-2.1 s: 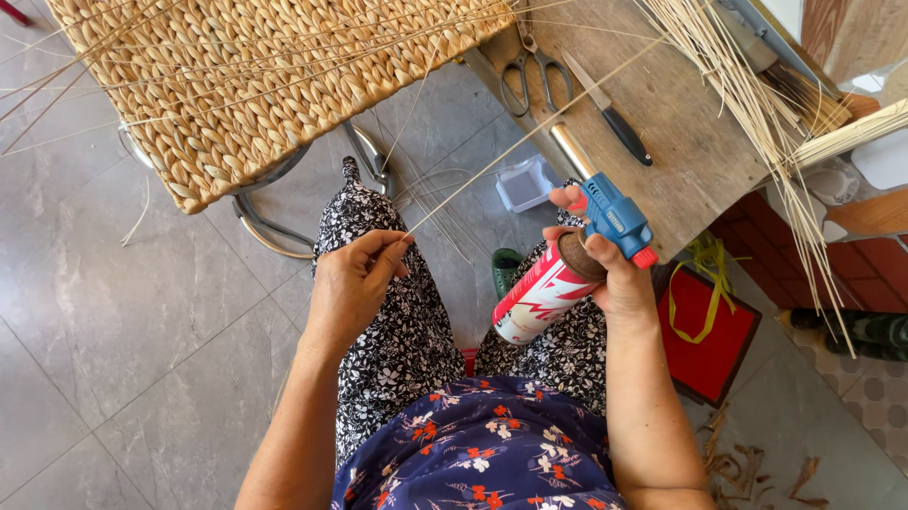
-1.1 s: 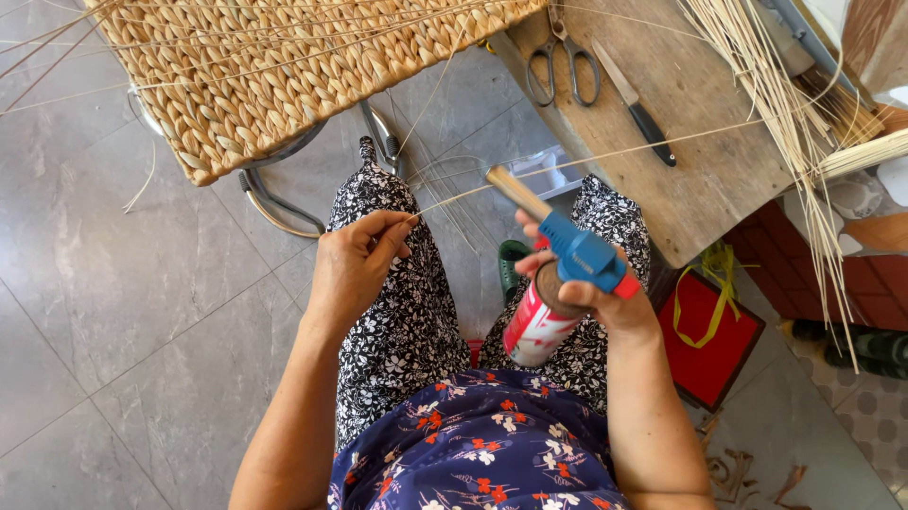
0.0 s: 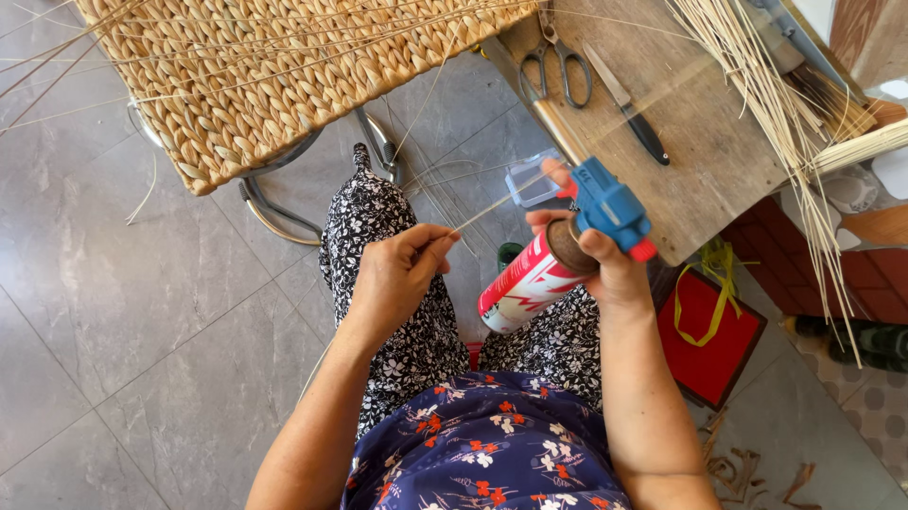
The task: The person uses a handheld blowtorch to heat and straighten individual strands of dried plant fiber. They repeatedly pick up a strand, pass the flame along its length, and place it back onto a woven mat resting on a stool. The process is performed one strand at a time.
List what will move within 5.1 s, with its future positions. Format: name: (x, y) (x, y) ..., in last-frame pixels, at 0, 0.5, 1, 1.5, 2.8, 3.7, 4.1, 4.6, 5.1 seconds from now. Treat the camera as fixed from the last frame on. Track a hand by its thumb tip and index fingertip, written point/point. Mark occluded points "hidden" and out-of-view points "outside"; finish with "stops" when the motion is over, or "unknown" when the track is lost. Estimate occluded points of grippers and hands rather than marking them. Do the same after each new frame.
blue blowtorch on red and white gas canister: (572, 244) (593, 208) (538, 299) (603, 260) (603, 157) (596, 140) (603, 139) (609, 143) (612, 148)
thin dried plant fiber strand: (508, 197) (498, 190) (501, 169) (487, 173) outside hidden hidden hidden hidden
thin dried plant fiber strand: hidden hidden hidden hidden hidden hidden hidden (355, 37) (307, 61)
left hand: (447, 240)/(453, 236) (397, 248)/(405, 241) (405, 217)/(414, 213) (377, 233)/(387, 229) (97, 6)/(111, 2) (416, 105)/(387, 97) (405, 75)/(394, 74) (341, 36)/(338, 44) (287, 60)/(297, 64)
right hand: (588, 241)/(565, 175) (608, 195)/(593, 137) (535, 318)/(511, 253) (627, 258)/(607, 188) (632, 144)/(604, 96) (613, 124)/(596, 83) (623, 123)/(607, 79) (632, 125)/(614, 82) (635, 126)/(620, 85)

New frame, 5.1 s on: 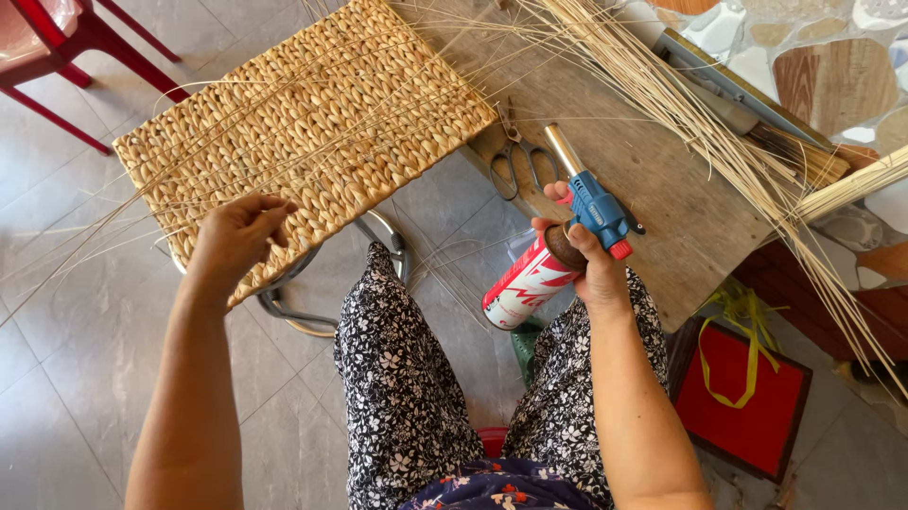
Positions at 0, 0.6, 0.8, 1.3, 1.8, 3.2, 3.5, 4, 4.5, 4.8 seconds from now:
blue blowtorch on red and white gas canister: (565, 245) (575, 247) (573, 253) (519, 288) (498, 303) (544, 289) (543, 290) (564, 254) (548, 287) (536, 311)
thin dried plant fiber strand: (299, 204) (345, 215) (328, 255) (428, 345) (456, 311) (376, 286) (381, 289) (394, 318) (384, 304) (383, 278)
left hand: (282, 207)/(292, 207) (331, 231)/(345, 228) (318, 276)/(333, 271) (413, 370)/(428, 361) (445, 329)/(455, 312) (367, 314)/(378, 296) (369, 317)/(380, 299) (380, 344)/(391, 326) (372, 329)/(385, 312) (375, 298)/(387, 284)
right hand: (576, 229)/(566, 188) (590, 233)/(581, 189) (587, 239)/(576, 193) (530, 280)/(497, 233) (500, 308)/(472, 251) (555, 293)/(520, 236) (554, 296)/(515, 239) (578, 246)/(552, 194) (559, 289)/(519, 237) (542, 321)/(499, 272)

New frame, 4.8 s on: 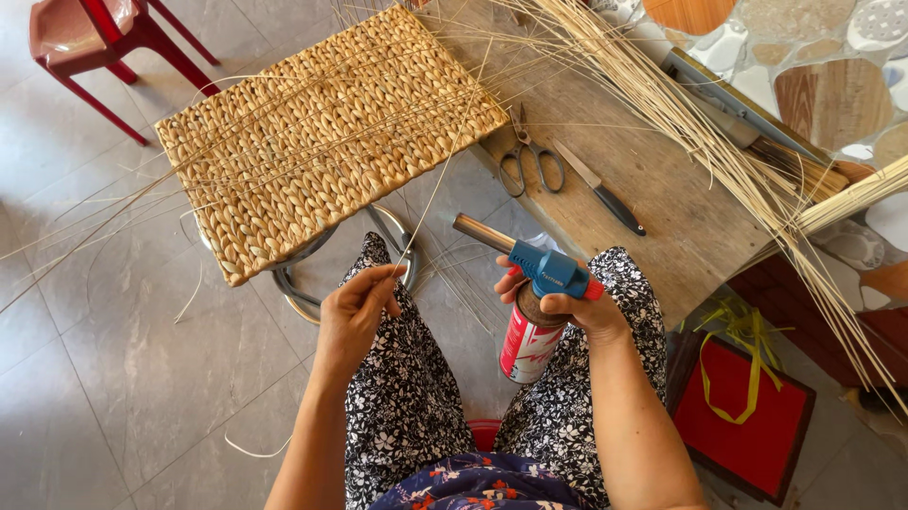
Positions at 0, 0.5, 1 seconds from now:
blue blowtorch on red and white gas canister: (541, 300) (539, 285) (561, 261)
thin dried plant fiber strand: (399, 264) (474, 262) (439, 279)
left hand: (390, 280)/(402, 269) (466, 275)/(476, 270) (398, 303)/(408, 296)
right hand: (545, 307)/(508, 264) (549, 285)/(512, 236) (572, 256)/(553, 208)

